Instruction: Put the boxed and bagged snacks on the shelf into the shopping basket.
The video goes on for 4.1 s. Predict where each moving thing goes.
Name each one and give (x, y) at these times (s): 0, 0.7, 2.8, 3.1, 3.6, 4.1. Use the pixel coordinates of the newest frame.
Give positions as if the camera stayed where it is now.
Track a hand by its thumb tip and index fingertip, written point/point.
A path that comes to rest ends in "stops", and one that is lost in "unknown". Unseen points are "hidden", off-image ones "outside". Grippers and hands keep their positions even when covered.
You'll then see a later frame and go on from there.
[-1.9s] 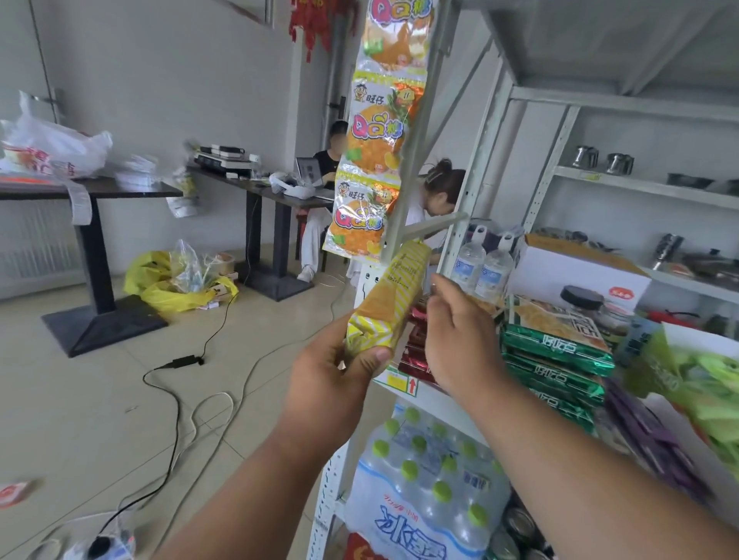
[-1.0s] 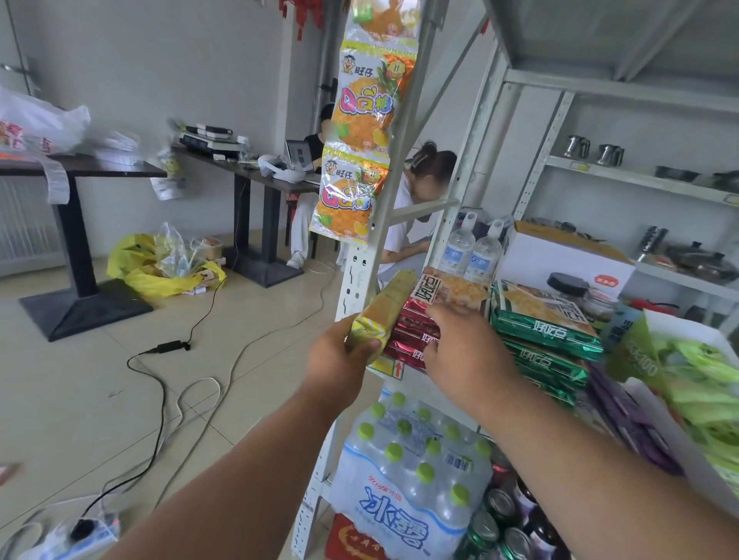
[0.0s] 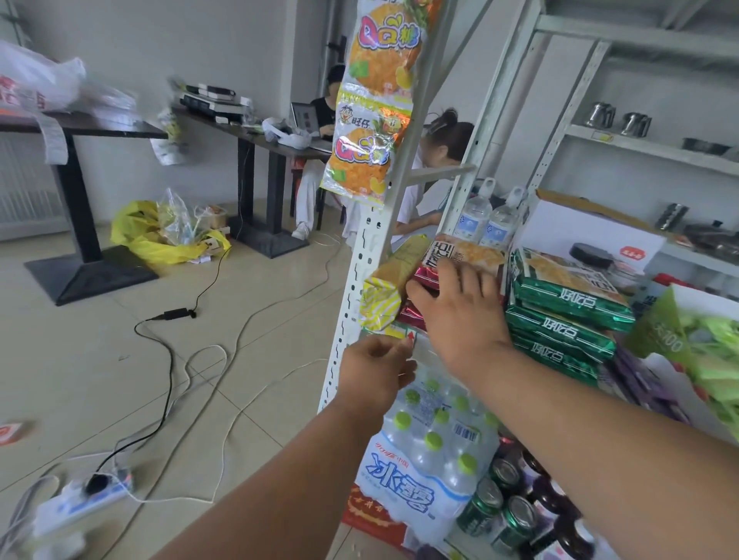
stack of red biscuit packs: (445, 277) (435, 309) outside outside outside outside
left hand: (407, 341)/(405, 354) (420, 331)/(415, 344) outside outside outside outside
right hand: (436, 311)/(415, 278) (425, 305)/(413, 287) outside outside outside outside

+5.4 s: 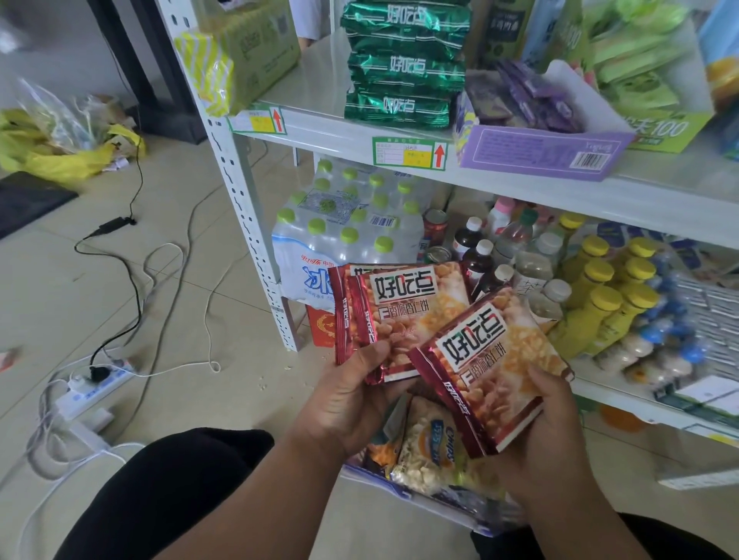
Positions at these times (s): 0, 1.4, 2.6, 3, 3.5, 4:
stack of red biscuit packs: (448, 344) (467, 369) (438, 364) stops
left hand: (403, 344)/(406, 320) (368, 305)/(413, 323) (429, 373)/(401, 318) (434, 394)/(409, 322) (422, 372)/(411, 327) (419, 369)/(393, 320)
right hand: (526, 362)/(492, 345) (544, 354)/(499, 342) (445, 390)/(457, 349) (451, 396)/(460, 352) (472, 372)/(461, 345) (471, 380)/(451, 347)

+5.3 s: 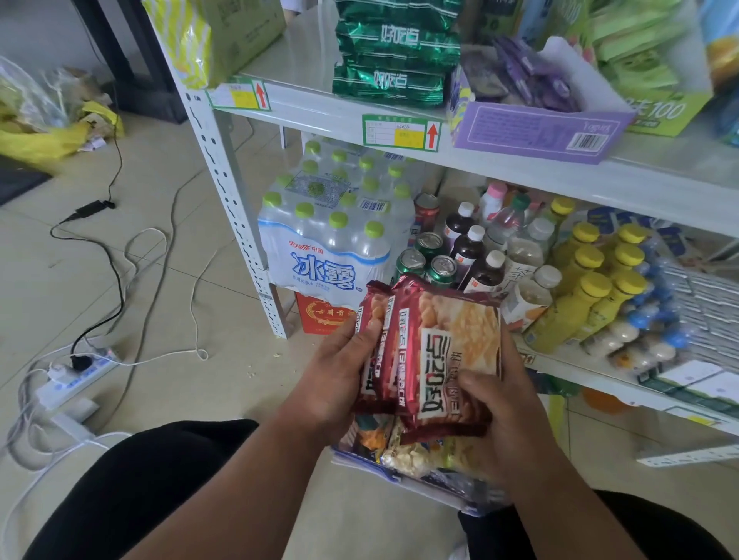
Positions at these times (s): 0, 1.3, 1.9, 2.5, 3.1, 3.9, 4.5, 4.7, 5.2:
stack of red biscuit packs: (430, 358) (418, 339) (375, 316) (269, 186) outside outside outside outside outside
left hand: (380, 323)/(396, 321) (394, 345)/(390, 321) (338, 320)/(343, 307) (269, 246)/(239, 176) outside outside outside (236, 123)/outside (220, 83)/outside
right hand: (455, 377)/(466, 320) (447, 360)/(454, 314) (406, 376)/(449, 306) (329, 259)/(374, 163) outside (224, 51)/outside (295, 108)/outside (301, 116)/outside (306, 74)/(293, 0)

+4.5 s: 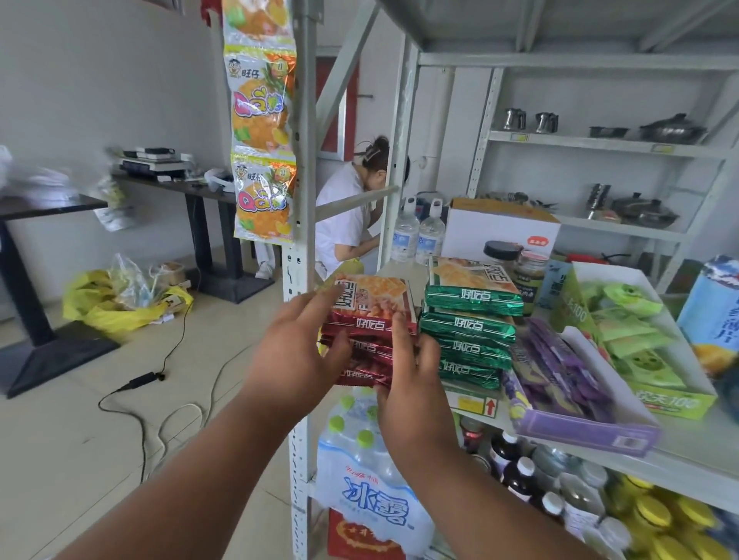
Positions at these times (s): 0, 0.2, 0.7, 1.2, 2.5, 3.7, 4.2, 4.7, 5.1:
stack of red biscuit packs: (367, 323) (369, 320) (371, 313) (378, 302) (353, 300) stops
stack of green biscuit packs: (469, 321) (469, 321) (469, 321) (469, 321) (460, 320) (455, 327) (457, 339) (454, 340) (445, 356)
left hand: (340, 329)/(338, 287) (342, 401)/(358, 327) (330, 361)/(356, 310) (336, 321)/(353, 303) (458, 373)/(424, 276) (439, 381)/(418, 306) (416, 392)/(399, 306) (464, 331)/(424, 324) (453, 350)/(417, 343)
right hand: (386, 388)/(401, 312) (389, 392)/(399, 314) (397, 365)/(394, 325) (393, 339)/(393, 315) (471, 372)/(529, 271) (491, 385)/(515, 284) (494, 385)/(511, 302) (489, 399)/(503, 301) (511, 418)/(553, 346)

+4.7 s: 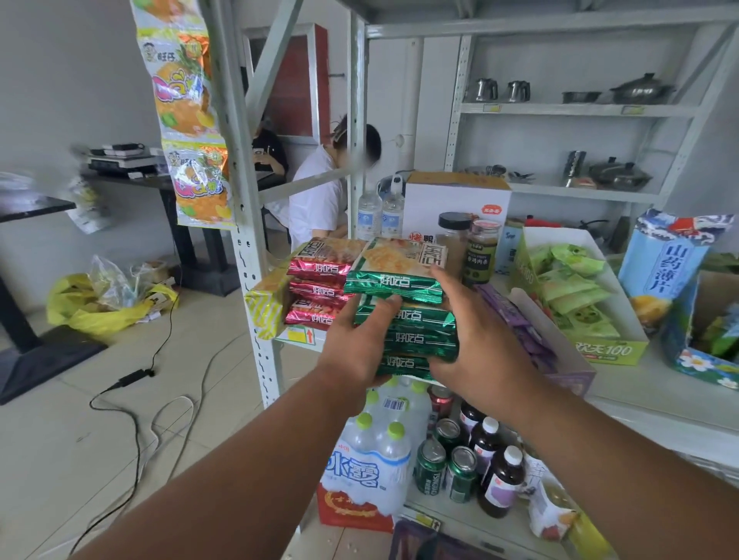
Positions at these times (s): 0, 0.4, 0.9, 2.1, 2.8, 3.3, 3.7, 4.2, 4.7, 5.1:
stack of green biscuit packs: (402, 309) (393, 325) (388, 354) outside outside outside (463, 558) stops
left hand: (398, 298)/(369, 295) (385, 315)/(360, 314) (370, 349)/(374, 338) outside/(401, 534) outside/(410, 539) outside/(394, 505) (389, 558)/(392, 522) (400, 544)/(398, 527) outside/(405, 519) outside/(399, 514)
right hand: (427, 360)/(430, 266) (429, 371)/(468, 303) (429, 301)/(387, 358) outside outside/(487, 552) outside/(483, 554) outside/(490, 531) outside/(493, 531) outside/(489, 553) outside/(495, 550)

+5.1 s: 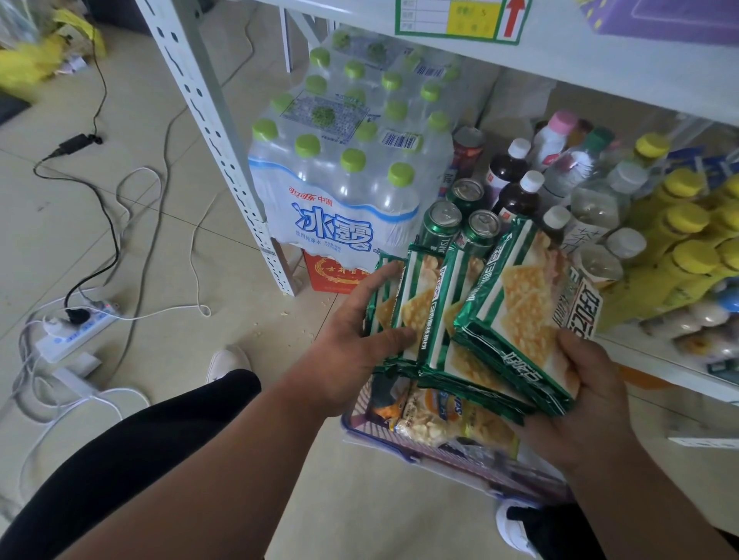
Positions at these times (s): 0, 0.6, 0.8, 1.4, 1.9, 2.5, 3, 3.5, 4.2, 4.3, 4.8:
stack of green biscuit packs: (476, 321) (481, 340) (491, 333) (473, 323) (471, 325) (469, 327) (467, 329) (463, 321) (458, 340) (457, 342) (474, 346)
left hand: (407, 336)/(398, 274) (415, 344)/(394, 264) (408, 342)/(383, 260) (386, 338)/(383, 266) (402, 327)/(385, 273) (416, 336)/(396, 286) (396, 350)/(393, 296) (393, 343)/(388, 293) (421, 338)/(402, 298) (425, 346)/(402, 294) (433, 392)/(412, 273)
right hand: (569, 343)/(525, 314) (560, 356)/(517, 316) (589, 358)/(539, 314) (585, 330)/(540, 302) (563, 324)/(530, 326) (539, 352)/(498, 335) (542, 338)/(507, 330) (540, 331)/(504, 319) (495, 362)/(469, 338) (486, 362)/(464, 331) (544, 415)/(479, 359)

